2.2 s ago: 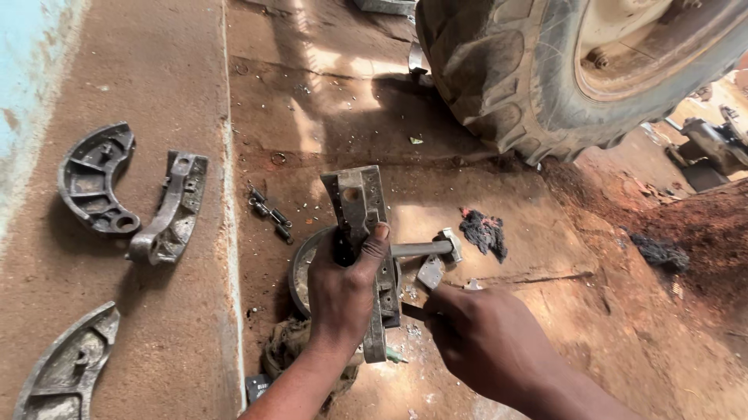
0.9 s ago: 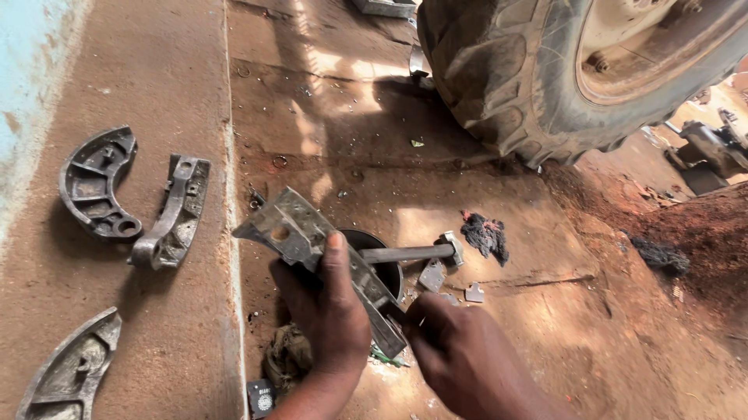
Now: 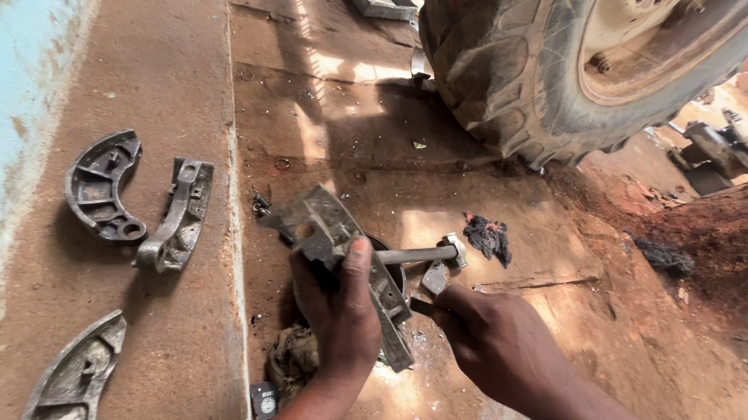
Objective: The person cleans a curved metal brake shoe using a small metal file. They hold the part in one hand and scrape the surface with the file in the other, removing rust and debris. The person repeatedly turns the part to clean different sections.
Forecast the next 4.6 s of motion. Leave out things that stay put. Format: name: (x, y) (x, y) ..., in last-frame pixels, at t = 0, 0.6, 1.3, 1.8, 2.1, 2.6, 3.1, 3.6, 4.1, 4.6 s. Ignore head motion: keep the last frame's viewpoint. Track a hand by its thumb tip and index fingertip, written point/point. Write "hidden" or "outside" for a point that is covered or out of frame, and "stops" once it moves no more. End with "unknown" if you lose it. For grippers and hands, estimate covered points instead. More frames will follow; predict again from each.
curved metal brake shoe: (354, 268) (356, 270) (347, 265) (377, 272) (391, 278) (400, 284) (391, 284) (394, 296) stops
small flat metal file: (425, 309) (418, 323) (410, 326) (417, 315) (417, 314) (420, 326) (416, 324) (412, 323) (409, 322) (405, 324)
left hand: (357, 246)/(333, 236) (367, 244)/(342, 240) (348, 239)/(329, 235) (371, 243)/(366, 231) (394, 245)/(389, 253) (387, 241)/(412, 287) (378, 242)/(412, 279) (395, 248)/(425, 278) (397, 249)/(425, 289) (400, 242)/(420, 285)
right hand: (435, 316)/(441, 310) (424, 332)/(448, 343) (417, 338)/(417, 330) (441, 322)/(426, 320) (455, 332)/(434, 317) (459, 345)/(432, 324) (438, 338)/(426, 314) (436, 348)/(425, 336) (433, 350)/(434, 339) (432, 346)/(428, 339)

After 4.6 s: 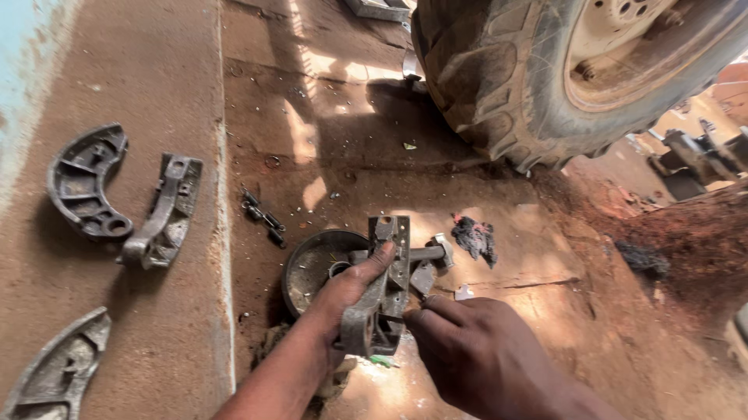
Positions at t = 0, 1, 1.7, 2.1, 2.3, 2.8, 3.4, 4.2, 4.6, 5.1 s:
curved metal brake shoe: (383, 289) (386, 289) (390, 294) (399, 304) (397, 304) (399, 305) (389, 301) (393, 307) (387, 310) (395, 311)
small flat metal file: (395, 320) (403, 316) (398, 335) (426, 298) (412, 334) (426, 298) (427, 312) (404, 349) (408, 343) (400, 354)
left hand: (391, 239)/(411, 281) (393, 245)/(413, 279) (396, 249)/(404, 277) (403, 255)/(420, 280) (400, 256)/(418, 274) (408, 251)/(424, 286) (403, 256)/(411, 281) (396, 255)/(425, 278) (393, 255)/(408, 294) (403, 257)/(417, 285)
right hand: (421, 341)/(417, 334) (430, 339)/(426, 329) (432, 352)/(412, 342) (445, 315)/(441, 313) (434, 347)/(413, 331) (450, 313)/(438, 307) (447, 322)/(445, 316) (434, 374)/(413, 358) (424, 363)/(405, 341) (423, 371)/(404, 359)

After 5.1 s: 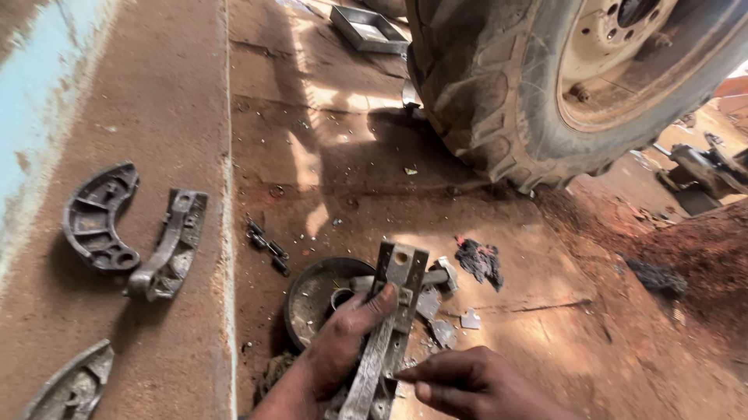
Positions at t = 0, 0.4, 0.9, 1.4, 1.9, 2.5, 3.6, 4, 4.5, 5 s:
small flat metal file: (395, 377) (426, 308) (429, 311) (446, 312) (437, 284) (428, 285) (439, 292) (423, 304) (416, 313) (431, 295)
left hand: (393, 278)/(410, 305) (381, 272)/(412, 304) (402, 291)/(422, 328) (398, 281)/(426, 305) (400, 289)/(413, 331) (393, 279)/(419, 315) (397, 289)/(405, 295) (369, 278)/(394, 305) (395, 287)/(399, 289) (390, 298)/(384, 309)
right hand: (418, 394)/(399, 382) (446, 328)/(433, 308) (445, 335)/(427, 312) (463, 323)/(460, 313) (467, 308)/(444, 292) (449, 308)/(434, 282) (456, 306)/(443, 290) (437, 323)/(426, 308) (424, 333)/(416, 311) (442, 315)/(433, 285)

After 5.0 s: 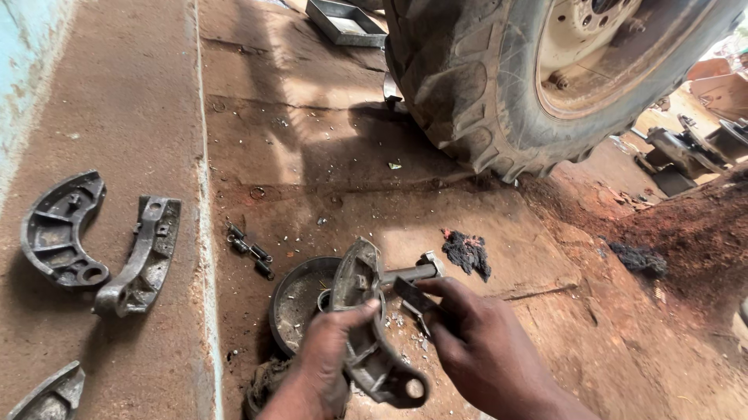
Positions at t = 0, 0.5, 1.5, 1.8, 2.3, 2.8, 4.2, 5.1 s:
small flat metal file: (416, 299) (409, 308) (371, 350) (380, 346) (395, 338) (396, 333) (366, 373) (378, 357)
left hand: (375, 302)/(372, 313) (368, 300)/(350, 307) (334, 275)/(372, 283) (329, 274)/(371, 289) (341, 281)/(387, 293) (339, 280)/(386, 292) (315, 272)/(355, 288) (347, 277)/(384, 289)
right hand: (428, 319)/(418, 288) (423, 326)/(413, 302) (386, 365)/(400, 366) (395, 383)/(399, 386) (385, 345)/(385, 333) (395, 339)/(394, 333) (385, 385)/(394, 379) (389, 360)/(386, 352)

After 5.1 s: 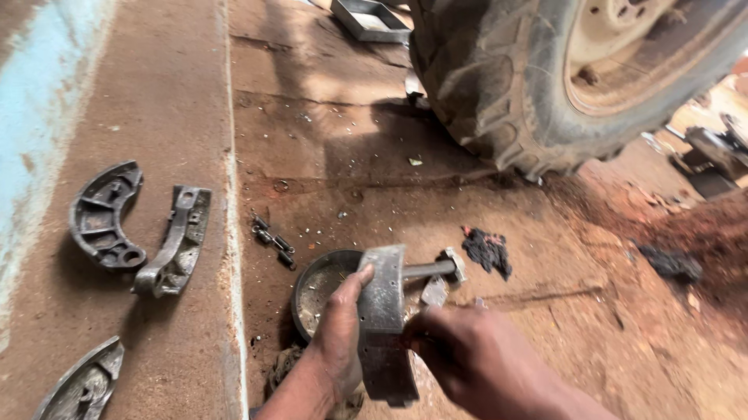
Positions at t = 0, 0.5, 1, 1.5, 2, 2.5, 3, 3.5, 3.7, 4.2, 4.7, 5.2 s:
curved metal brake shoe: (383, 324) (415, 335) (417, 332) (410, 325) (412, 330) (407, 336) (389, 331) (366, 320) (361, 320) (355, 321) (347, 320) (366, 323)
small flat metal file: (397, 341) (431, 290) (418, 280) (414, 282) (429, 263) (408, 292) (410, 326) (384, 341) (365, 346) (371, 341) (393, 318) (401, 313)
left hand: (367, 265)/(402, 279) (405, 285)/(393, 293) (396, 288)/(414, 280) (379, 274)/(400, 270) (375, 283)/(393, 277) (366, 287)/(413, 297) (342, 289)/(404, 295) (309, 292)/(364, 283) (299, 291)/(344, 279) (300, 295)/(347, 292) (288, 291)/(337, 285) (317, 285)/(368, 300)
right hand: (409, 344)/(405, 336) (450, 306)/(451, 298) (440, 310)/(425, 269) (440, 309)/(427, 278) (449, 297)/(443, 273) (424, 318)/(418, 282) (427, 362)/(421, 308) (395, 360)/(408, 323) (384, 363)/(399, 328) (383, 359)/(393, 326) (398, 359)/(407, 336) (409, 340)/(416, 314)

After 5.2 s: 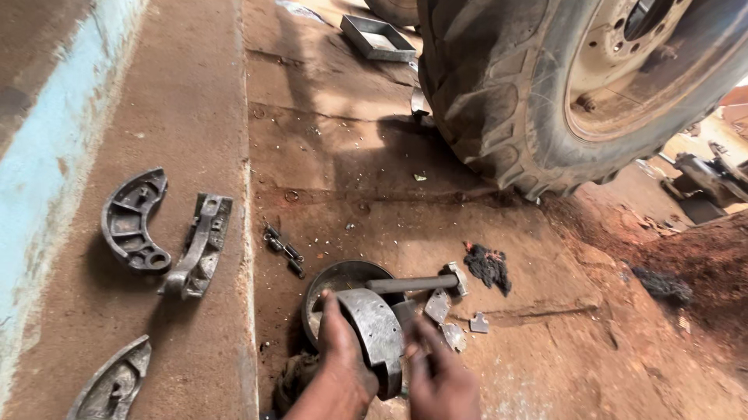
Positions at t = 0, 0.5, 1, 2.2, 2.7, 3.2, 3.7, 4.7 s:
curved metal brake shoe: (374, 333) (368, 317) (371, 326) (374, 289) (389, 294) (382, 285) (369, 279) (365, 277)
small flat metal file: (408, 323) (403, 328) (399, 342) (432, 327) (422, 348) (414, 367) (413, 360) (446, 310)
left hand: (329, 294)/(376, 310) (372, 302)/(379, 310) (382, 323)/(397, 335) (341, 272)/(350, 269) (356, 269)/(402, 287) (352, 278)/(354, 255) (335, 265)/(334, 250) (330, 259)/(352, 268)
right hand: (415, 350)/(422, 325) (420, 347)/(411, 324) (423, 354)/(417, 335) (463, 349)/(456, 329) outside/(425, 414) (445, 385)/(435, 372) (442, 379)/(437, 368) (422, 334)/(416, 331)

